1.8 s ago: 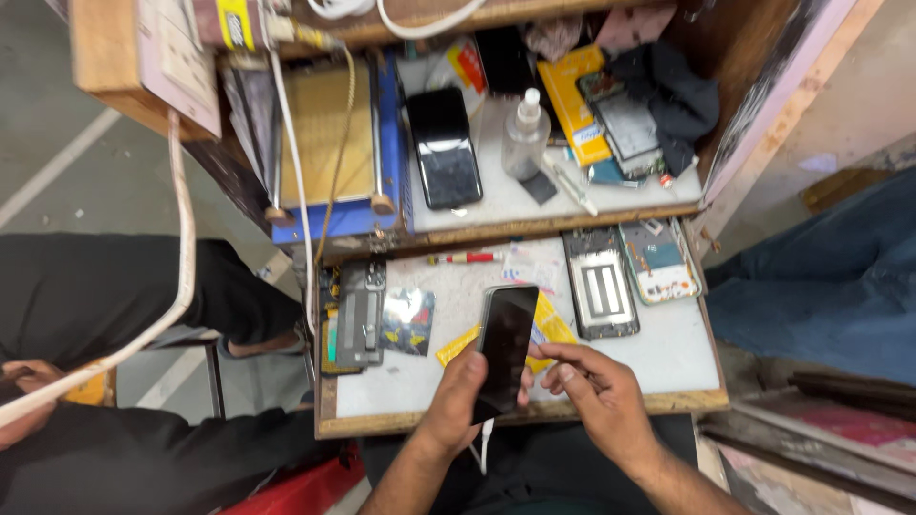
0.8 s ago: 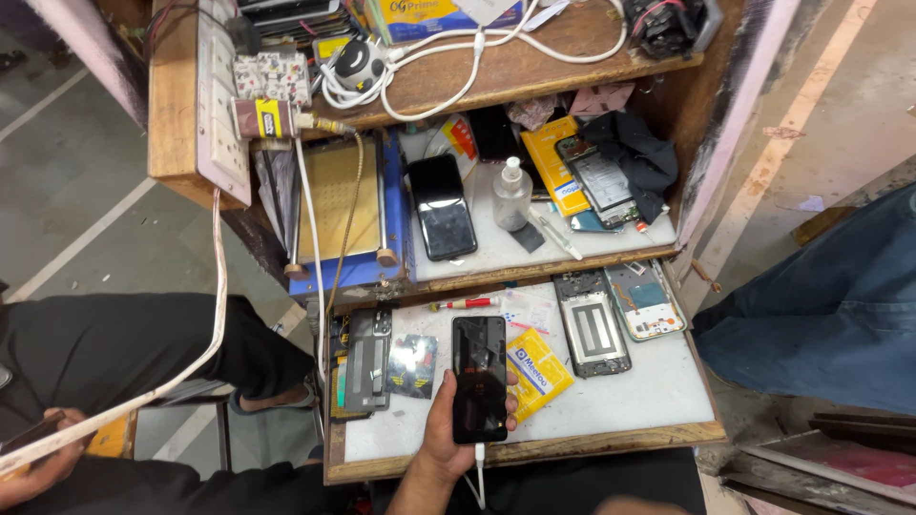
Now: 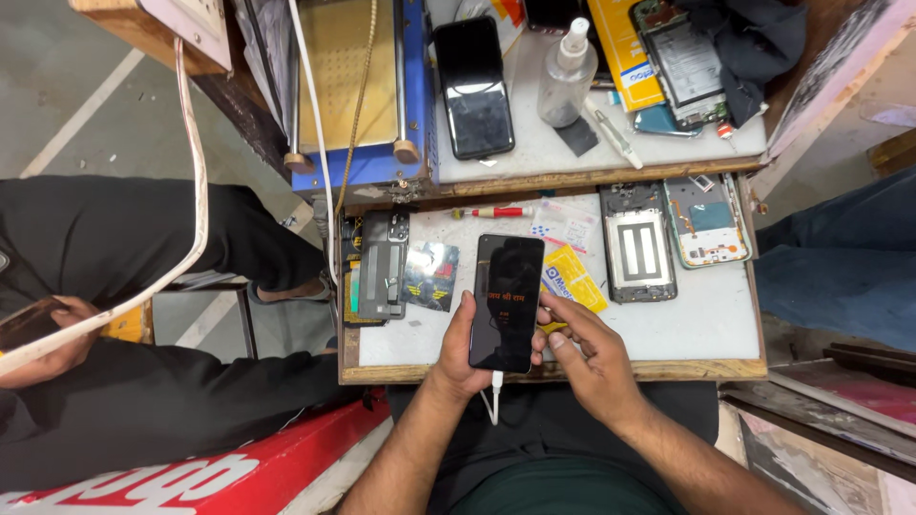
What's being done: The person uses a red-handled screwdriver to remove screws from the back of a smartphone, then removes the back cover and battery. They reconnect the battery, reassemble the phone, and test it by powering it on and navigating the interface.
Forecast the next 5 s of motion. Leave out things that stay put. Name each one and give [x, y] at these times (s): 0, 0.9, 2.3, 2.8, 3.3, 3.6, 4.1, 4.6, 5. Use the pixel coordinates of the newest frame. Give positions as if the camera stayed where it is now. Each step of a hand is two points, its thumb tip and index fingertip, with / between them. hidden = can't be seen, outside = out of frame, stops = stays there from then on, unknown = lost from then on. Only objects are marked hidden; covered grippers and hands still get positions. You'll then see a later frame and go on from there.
black smartphone with orange wallpaper: [507, 303] [513, 305] [511, 304] [512, 304] [513, 305] [527, 312] [528, 296] [534, 297] [538, 299]
left hand: [462, 289]/[533, 293] [472, 294]/[539, 301] [468, 294]/[529, 295] [470, 295]/[532, 301] [468, 297]/[535, 301] [493, 306]/[537, 290] [552, 348]/[493, 258] [553, 349]/[492, 253] [555, 352]/[500, 252]
right hand: [553, 338]/[543, 296] [564, 342]/[548, 299] [521, 368]/[516, 324] [528, 362]/[527, 320] [544, 337]/[544, 297] [556, 312]/[550, 310] [564, 311]/[550, 286] [569, 311]/[552, 287] [572, 317]/[553, 292]

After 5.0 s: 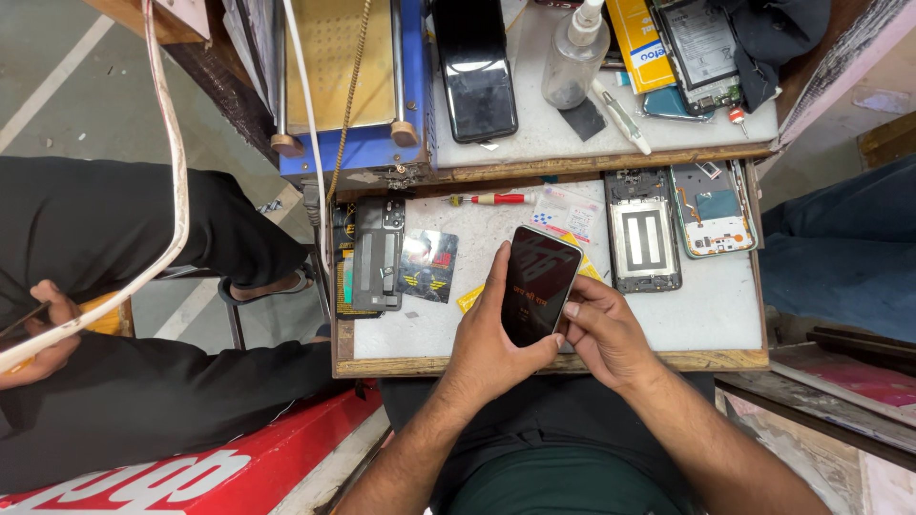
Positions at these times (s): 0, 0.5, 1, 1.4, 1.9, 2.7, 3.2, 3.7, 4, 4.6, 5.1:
left hand: [557, 344]/[500, 240] [556, 349]/[502, 246] [563, 315]/[496, 231] [512, 330]/[500, 291] [539, 364]/[525, 322] [537, 355]/[514, 306] [533, 351]/[517, 307] [549, 349]/[533, 301] [543, 340]/[527, 295] [553, 371]/[543, 326] [531, 357]/[520, 325]
right hand: [572, 307]/[553, 281] [569, 313]/[551, 290] [604, 273]/[553, 249] [604, 262]/[539, 254] stops

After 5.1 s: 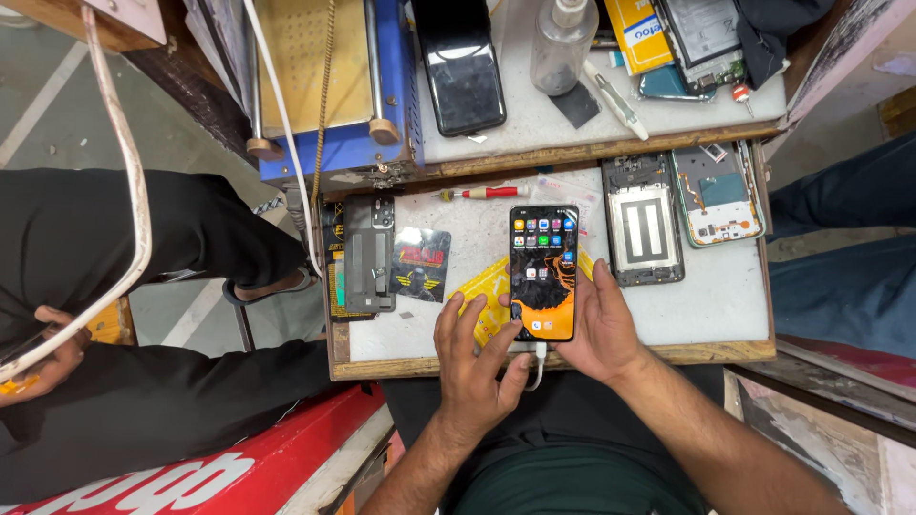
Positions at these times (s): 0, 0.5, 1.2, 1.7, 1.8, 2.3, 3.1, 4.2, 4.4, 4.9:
black smartphone with orange wallpaper: [544, 273] [541, 276] [543, 276] [543, 275] [544, 275] [544, 274] [547, 292] [550, 279] [549, 267] [530, 257]
left hand: [529, 355]/[516, 322] [532, 317]/[519, 278] [535, 321]/[510, 271] [534, 317]/[510, 268] [537, 318]/[510, 266] [531, 335]/[509, 288] [544, 354]/[519, 292] [527, 346]/[500, 297] [500, 342]/[477, 306] [510, 364]/[500, 345]
right hand: [602, 259]/[537, 253] [599, 262]/[533, 259] [602, 262]/[538, 252] [600, 261]/[541, 251] [601, 262]/[540, 252] [600, 260]/[538, 253] [599, 261]/[543, 252] [607, 255]/[537, 246] [604, 250]/[528, 239] [559, 249]/[507, 236]

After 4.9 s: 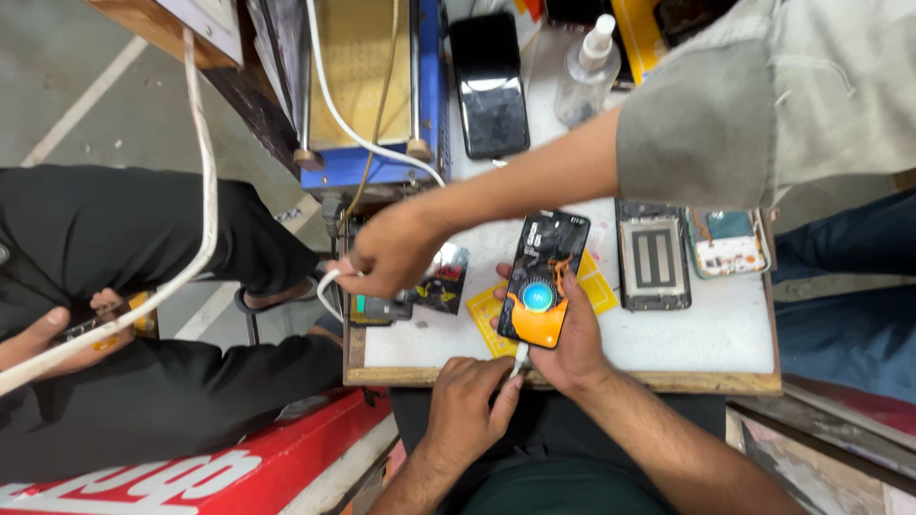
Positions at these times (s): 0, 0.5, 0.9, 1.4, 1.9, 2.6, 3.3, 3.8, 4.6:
black smartphone with orange wallpaper: [544, 279] [544, 278] [550, 284] [559, 285] [559, 286] [565, 291] [565, 293] [556, 294] [554, 294]
white charging cable: [426, 172] [426, 172] [426, 172] [426, 172] [360, 258] [373, 254] [353, 234] stops
left hand: [518, 381]/[510, 362] [537, 382]/[525, 367] [545, 379]/[530, 366] [388, 308]/[354, 288] [374, 399]/[365, 401] [489, 370]/[478, 369] [545, 376]/[525, 342] [538, 367]/[520, 327] [540, 368]/[520, 325]
right hand: [572, 273]/[523, 258] [551, 321]/[527, 266] [559, 310]/[533, 270] [604, 282]/[541, 271] [604, 284]/[542, 273] [557, 346]/[545, 283] [575, 325]/[547, 284] [557, 351]/[565, 281] [554, 347]/[563, 279]

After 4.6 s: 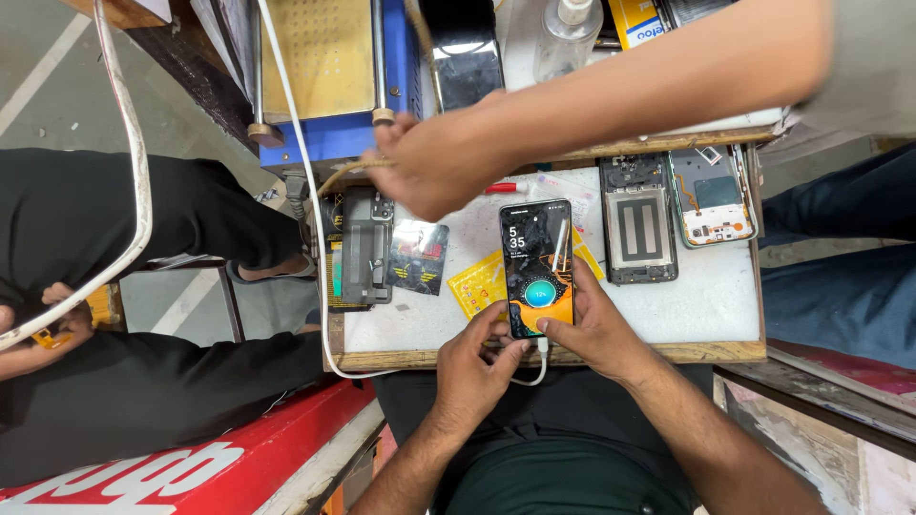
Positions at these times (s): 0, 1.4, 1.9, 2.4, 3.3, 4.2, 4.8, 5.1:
left hand: [525, 344]/[503, 302] [524, 343]/[504, 301] [525, 343]/[506, 301] [557, 276]/[550, 221] [563, 278]/[552, 224] [522, 285]/[502, 235] [487, 330]/[479, 334] [485, 323]/[484, 316]
right hand: [539, 323]/[547, 253] [541, 323]/[549, 252] [548, 323]/[549, 253] [569, 291]/[549, 248] [578, 277]/[550, 248] [581, 280]/[541, 254] [562, 316]/[548, 251] [560, 314]/[550, 248]

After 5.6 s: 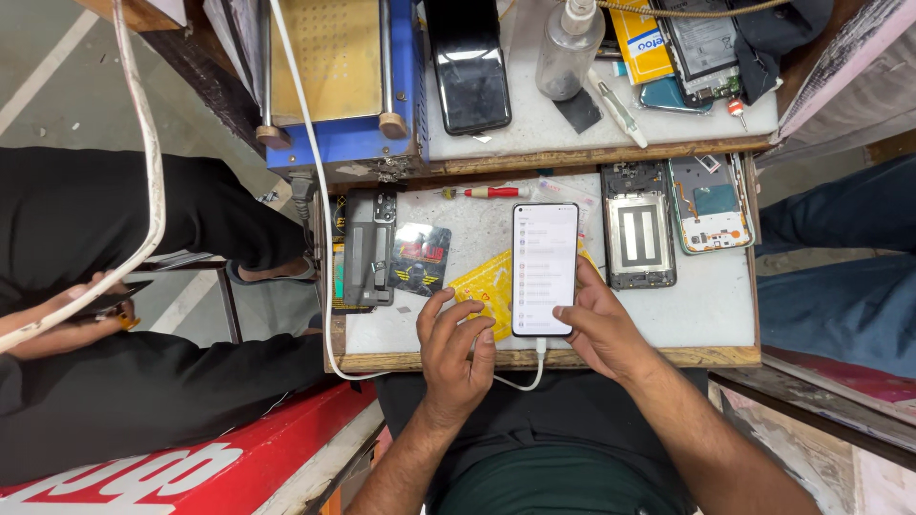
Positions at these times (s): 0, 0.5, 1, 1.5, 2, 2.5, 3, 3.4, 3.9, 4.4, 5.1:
left hand: [488, 330]/[488, 320] [494, 333]/[492, 320] [546, 348]/[525, 297] [537, 345]/[504, 296] [536, 337]/[511, 290] [550, 326]/[514, 268] [530, 336]/[501, 290] [524, 333]/[501, 295] [539, 341]/[517, 298] [547, 351]/[535, 312] [536, 341]/[517, 296]
right hand: [558, 309]/[553, 251] [563, 304]/[554, 251] [576, 288]/[554, 250] stops

